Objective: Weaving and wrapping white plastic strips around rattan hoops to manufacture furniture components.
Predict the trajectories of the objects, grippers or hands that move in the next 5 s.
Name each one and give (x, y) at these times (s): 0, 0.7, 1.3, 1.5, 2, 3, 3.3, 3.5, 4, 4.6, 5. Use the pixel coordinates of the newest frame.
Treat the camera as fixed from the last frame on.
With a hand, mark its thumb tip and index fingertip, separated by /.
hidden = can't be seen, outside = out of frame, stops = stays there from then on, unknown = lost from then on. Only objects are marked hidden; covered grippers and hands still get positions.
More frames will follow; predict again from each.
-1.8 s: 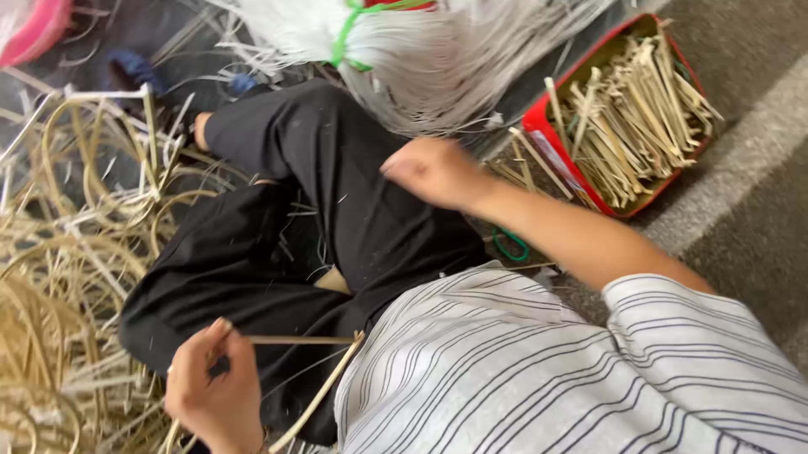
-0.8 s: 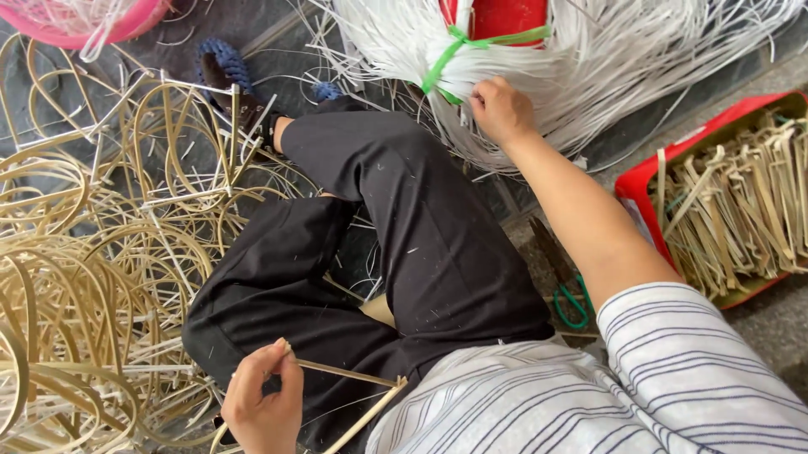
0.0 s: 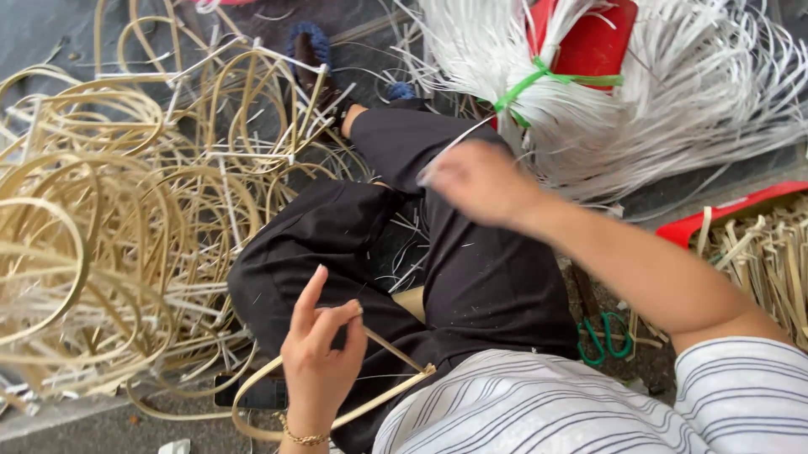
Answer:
U-shaped rattan hoop: (237, 406) (231, 442) (233, 450) (234, 452) (232, 446) (236, 440) (233, 445) (235, 444) (235, 452) (249, 453) outside
short straight rattan crossbar: (391, 347) (383, 357) (383, 365) (384, 367) (382, 366) (390, 361) (385, 366) (389, 370) (383, 362) (398, 362) (390, 362)
long white plastic strip: (461, 136) (488, 185) (429, 226) (447, 253) (343, 194) (313, 207) (316, 238) (313, 237) (314, 247) (349, 204) (374, 255)
left hand: (353, 315)/(349, 309) (351, 312)/(346, 308) (362, 321)/(356, 310) (364, 323)/(357, 312) (367, 321)/(344, 297) (374, 312)/(365, 310) (371, 317)/(361, 320) (375, 321)/(363, 329) (356, 324)/(360, 309) (378, 335)/(378, 324) (365, 328)/(368, 316)
right hand: (434, 179)/(431, 177) (670, 23)/(653, 22) (388, 313)/(384, 304) (392, 319)/(382, 318) (359, 284)/(367, 286) (366, 293)/(369, 281) (357, 301)/(362, 296) (346, 322)/(366, 306) (371, 295)/(362, 293) (356, 286)/(374, 286) (393, 352)/(398, 341)

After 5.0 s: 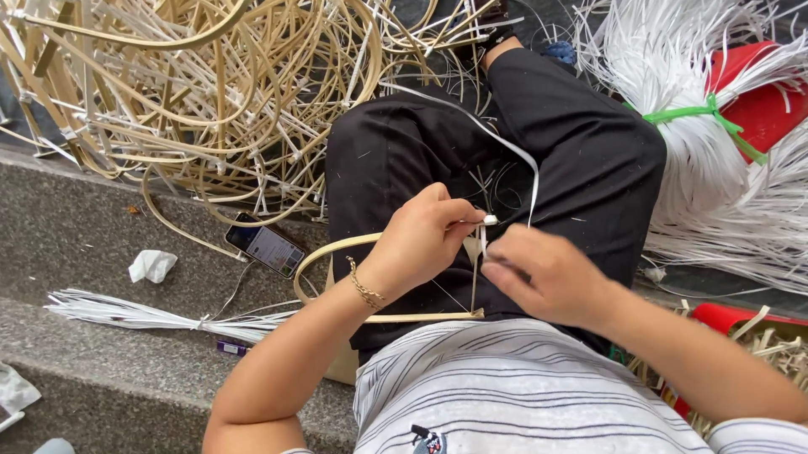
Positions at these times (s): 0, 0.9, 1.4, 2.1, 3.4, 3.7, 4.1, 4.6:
U-shaped rattan hoop: (297, 277) (341, 321) (297, 271) (301, 268) (312, 316) (327, 327) (359, 306) (349, 297)
short straight rattan crossbar: (476, 271) (466, 282) (460, 264) (472, 267) (456, 225) (485, 232) (515, 203) (477, 231)
long white plastic strip: (530, 164) (500, 158) (626, 205) (542, 118) (555, 126) (523, 99) (521, 139) (544, 266)
left hand: (470, 228)/(480, 219) (451, 222)/(455, 217) (444, 216)/(438, 209) (456, 236)/(460, 226) (423, 184)/(423, 181) (432, 200)/(440, 195) (427, 194)/(416, 185) (409, 205)/(399, 196)
right hand: (488, 263)/(494, 257) (455, 245)/(455, 242) (648, 199)/(640, 214) (459, 186)/(470, 198) (681, 161)/(648, 157) (486, 167)/(459, 164) (463, 244)/(454, 236) (596, 236)/(582, 231)

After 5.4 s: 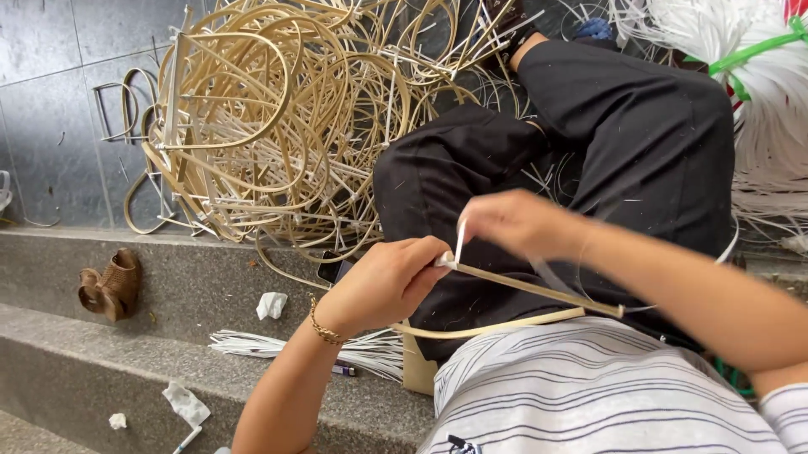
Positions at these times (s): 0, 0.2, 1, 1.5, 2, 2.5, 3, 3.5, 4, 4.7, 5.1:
U-shaped rattan hoop: (407, 329) (393, 333) (397, 329) (401, 332) (396, 328) (427, 333) (406, 333) (386, 341) (385, 328) (380, 341) (382, 337)
short straight rattan crossbar: (537, 290) (475, 247) (539, 255) (550, 275) (531, 230) (524, 303) (540, 276) (519, 244) (528, 246) (545, 281) (541, 285)
long white plastic strip: (461, 236) (479, 262) (494, 200) (476, 267) (471, 250) (482, 267) (496, 247) (614, 179) (586, 232) (704, 228) (488, 286)
left hand: (446, 270)/(441, 264) (450, 251)/(439, 246) (464, 264)/(461, 262) (468, 254)/(461, 255) (455, 234)/(458, 228) (472, 286)/(458, 281) (472, 268)/(455, 266) (466, 247)/(449, 242) (462, 245)/(447, 238) (479, 273)/(474, 267) (479, 273)/(477, 265)
right hand: (469, 238)/(466, 251) (498, 276)/(493, 287) (504, 192)/(500, 190) (483, 282)/(481, 296) (504, 291)/(485, 274) (489, 260)/(508, 274) (514, 240)/(509, 253) (486, 278)/(490, 283) (623, 223)/(602, 196) (498, 274)/(491, 287) (496, 271)/(495, 294)

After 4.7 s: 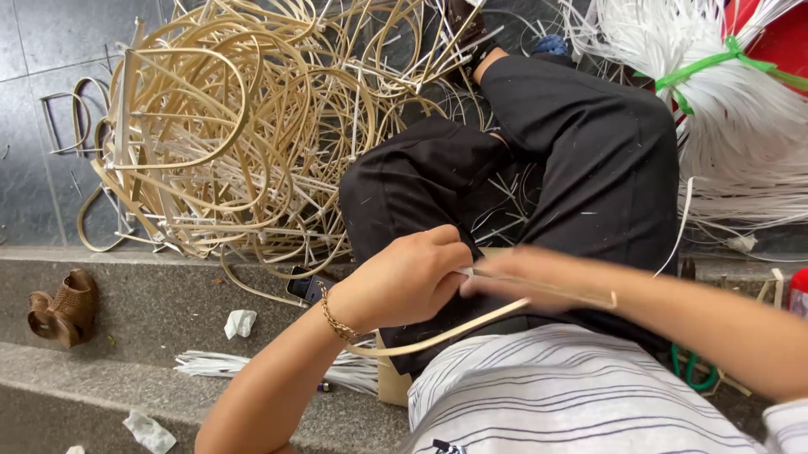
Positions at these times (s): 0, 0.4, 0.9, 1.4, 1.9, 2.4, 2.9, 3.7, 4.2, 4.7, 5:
U-shaped rattan hoop: (366, 352) (368, 348) (380, 339) (375, 345) (372, 345) (376, 347) (388, 343) (385, 341) (374, 346) stops
short straight rattan crossbar: (530, 285) (527, 289) (522, 283) (471, 254) (500, 255) (504, 276) (493, 268) (490, 271) (478, 251) (487, 262) (475, 252)
long white plastic strip: (682, 227) (473, 290) (479, 233) (487, 261) (475, 283) (473, 272) (475, 232) (482, 235) (482, 268) (480, 285) (479, 274)
left hand: (464, 278)/(459, 273) (465, 279)/(463, 271) (464, 279)/(455, 274) (457, 257)/(439, 264) (459, 253)/(445, 260) (466, 268)/(455, 270) (466, 268)/(447, 273) (472, 269)/(456, 274) (465, 259)/(450, 261) (469, 265)/(465, 262) (467, 263)/(453, 261)
right hand: (483, 278)/(477, 291) (481, 274)/(481, 297) (493, 234)/(493, 246) (498, 263)/(489, 272) (494, 303)/(485, 310) (487, 274)/(483, 286) (484, 232)/(490, 244) (499, 245)/(495, 254) (499, 266)/(505, 270) (498, 307)/(485, 314) (502, 283)/(497, 290)

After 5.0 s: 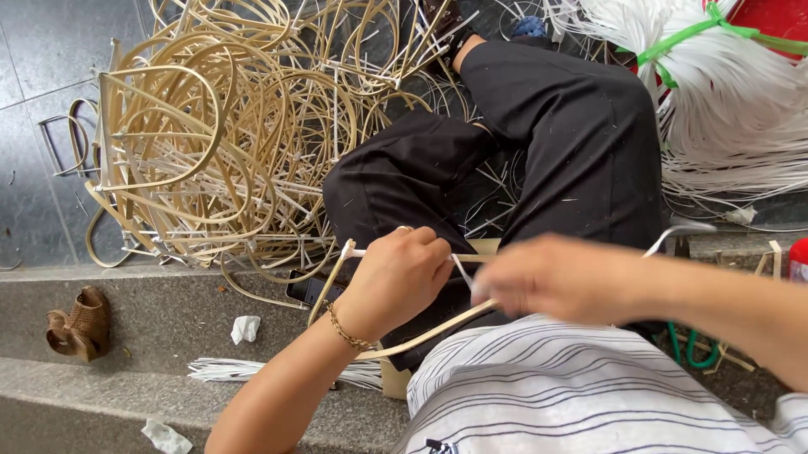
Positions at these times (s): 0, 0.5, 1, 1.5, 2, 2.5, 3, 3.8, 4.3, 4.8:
U-shaped rattan hoop: (364, 356) (361, 360) (377, 358) (380, 358) (367, 359) (378, 361) (385, 360) (366, 359) (310, 321) (309, 327)
short straight rattan crossbar: (461, 257) (474, 267) (479, 283) (361, 264) (360, 261) (368, 268) (364, 268) (361, 263) (372, 273) (366, 269)
long white plastic strip: (467, 279) (474, 290) (476, 256) (475, 252) (471, 288) (475, 283) (480, 246) (544, 272) (567, 271) (652, 237)
left hand: (454, 269)/(440, 268) (460, 276)/(458, 270) (467, 292)/(458, 286) (463, 280)/(447, 281) (460, 274)/(452, 272) (470, 290)/(466, 283) (473, 289)/(456, 285) (471, 288)/(462, 280) (483, 309)/(470, 302) (471, 277)/(468, 270)
right hand: (490, 288)/(488, 294) (493, 312)/(483, 319) (489, 268)/(494, 277) (489, 258)/(497, 267) (495, 322)/(483, 329) (493, 283)/(491, 297) (497, 251)/(497, 267) (512, 270)/(496, 274) (479, 261)/(480, 290) (491, 296)/(492, 308)

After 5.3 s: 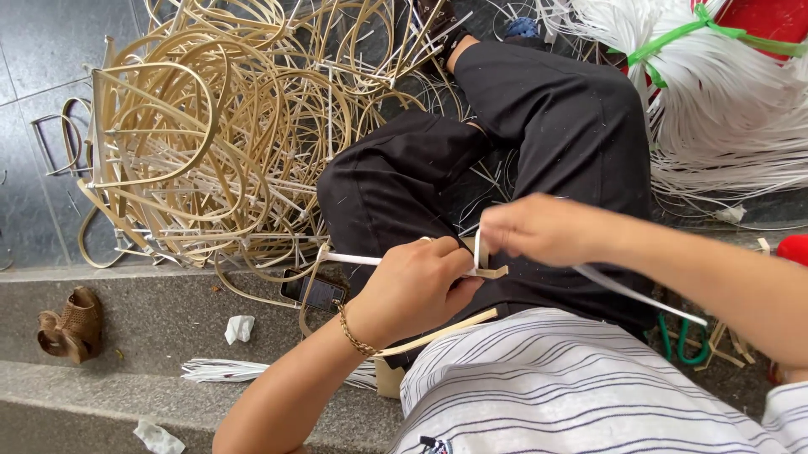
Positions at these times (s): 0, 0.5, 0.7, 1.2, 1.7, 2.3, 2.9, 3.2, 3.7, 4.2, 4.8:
U-shaped rattan hoop: (303, 315) (301, 315) (305, 316) (359, 356) (394, 339) (424, 341) (340, 349) (315, 291) (322, 302) (319, 284) (321, 282)
short straight rattan crossbar: (366, 260) (364, 257) (369, 255) (367, 242) (353, 190) (352, 232) (408, 295) (466, 284) (477, 301) (471, 290) (479, 286)
long white plastic strip: (606, 280) (628, 209) (481, 283) (480, 233) (439, 79) (419, 116) (386, 196) (449, 178) (466, 187) (479, 299) (520, 267)
left hand: (470, 278)/(461, 274) (466, 270)/(455, 270) (472, 276)/(476, 264) (475, 263)/(469, 255) (443, 168)/(448, 161) (438, 221)/(447, 208) (418, 281)/(424, 280) (451, 242)/(457, 240) (446, 233)/(443, 225) (454, 228)/(457, 220) (473, 234)/(473, 225)
right hand: (486, 258)/(492, 271) (490, 256)/(502, 264) (492, 287)/(488, 298) (489, 236)/(488, 238) (485, 269)/(473, 246) (464, 247)/(446, 205) (437, 288)/(428, 285) (461, 225)/(448, 225) (455, 274)/(468, 266) (483, 206)/(480, 224) (512, 276)/(501, 264)

